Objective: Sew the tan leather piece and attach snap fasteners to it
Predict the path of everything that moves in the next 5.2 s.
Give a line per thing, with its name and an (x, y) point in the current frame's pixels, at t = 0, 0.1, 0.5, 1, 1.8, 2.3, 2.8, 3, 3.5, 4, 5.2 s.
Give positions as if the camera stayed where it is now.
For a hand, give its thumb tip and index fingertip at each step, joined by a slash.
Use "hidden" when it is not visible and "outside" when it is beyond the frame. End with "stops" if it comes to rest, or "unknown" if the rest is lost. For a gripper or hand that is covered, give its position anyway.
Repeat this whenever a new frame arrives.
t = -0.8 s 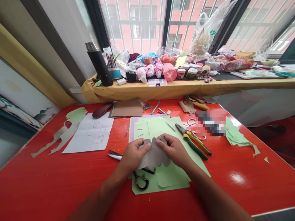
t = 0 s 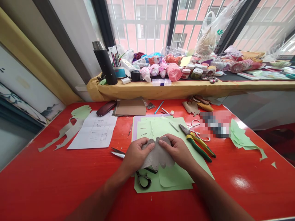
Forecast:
left hand: (156, 143)/(153, 149) (156, 143)/(152, 149) (156, 143)/(153, 145) (156, 144)/(155, 147) (154, 143)/(152, 144) (156, 144)/(154, 146) (157, 145)/(155, 146) (156, 143)/(154, 146) (155, 143)/(151, 146) (153, 141)/(151, 142) (157, 146)/(154, 147)

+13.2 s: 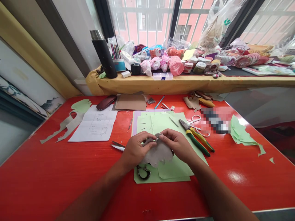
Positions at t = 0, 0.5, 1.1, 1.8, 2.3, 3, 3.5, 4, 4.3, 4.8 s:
scalloped grey-tan leather piece: (157, 152) (157, 152) (154, 150) (155, 151) (155, 150) (156, 153) (156, 152) (159, 141) (160, 141) (154, 149)
left hand: (156, 142)/(157, 140) (153, 141)/(157, 142) (153, 139)/(156, 140) (153, 140)/(157, 143) (154, 138)/(153, 138) (158, 140)/(155, 139) (156, 142)/(153, 139) (151, 141)/(156, 145) (152, 142)/(157, 147) (153, 138)/(153, 138)
right hand: (159, 135)/(161, 140) (159, 135)/(160, 140) (158, 136)/(159, 140) (157, 139)/(161, 144) (159, 134)/(160, 140) (159, 135)/(160, 141) (159, 136)/(159, 140) (166, 139)/(160, 140) (166, 138)/(162, 140) (162, 137)/(160, 137)

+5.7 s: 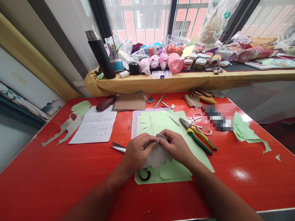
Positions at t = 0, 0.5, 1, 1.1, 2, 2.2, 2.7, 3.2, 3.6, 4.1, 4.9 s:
left hand: (156, 142)/(160, 142) (154, 138)/(153, 139) (153, 140)/(156, 140) (153, 140)/(156, 140) (156, 140)/(154, 141) (156, 140)/(153, 141) (156, 141)/(156, 141) (156, 140)/(154, 141) (155, 141)/(156, 142) (154, 141)/(154, 140) (152, 136)/(149, 138)
right hand: (158, 138)/(159, 142) (160, 135)/(159, 136) (158, 136)/(158, 139) (158, 136)/(158, 140) (158, 138)/(157, 141) (156, 140)/(156, 142) (158, 139)/(158, 144) (159, 136)/(157, 141) (160, 136)/(158, 140) (158, 138)/(155, 142) (162, 133)/(160, 132)

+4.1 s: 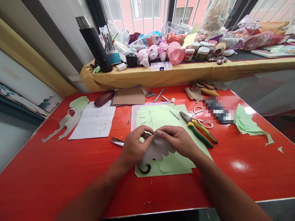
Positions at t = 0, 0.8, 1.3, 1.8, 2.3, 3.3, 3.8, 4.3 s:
scalloped grey-tan leather piece: (155, 149) (153, 145) (150, 148) (151, 150) (151, 153) (152, 154) (155, 154) (155, 155)
left hand: (153, 135)/(154, 135) (152, 130)/(148, 132) (151, 130)/(151, 130) (154, 134)/(155, 133) (155, 130)/(156, 135) (155, 130)/(154, 132) (158, 133)/(158, 133) (159, 137)/(156, 135)
right hand: (158, 132)/(155, 136) (161, 127)/(160, 126) (157, 134)/(155, 135) (157, 134)/(155, 133) (157, 137)/(156, 137) (158, 135)/(159, 138) stops

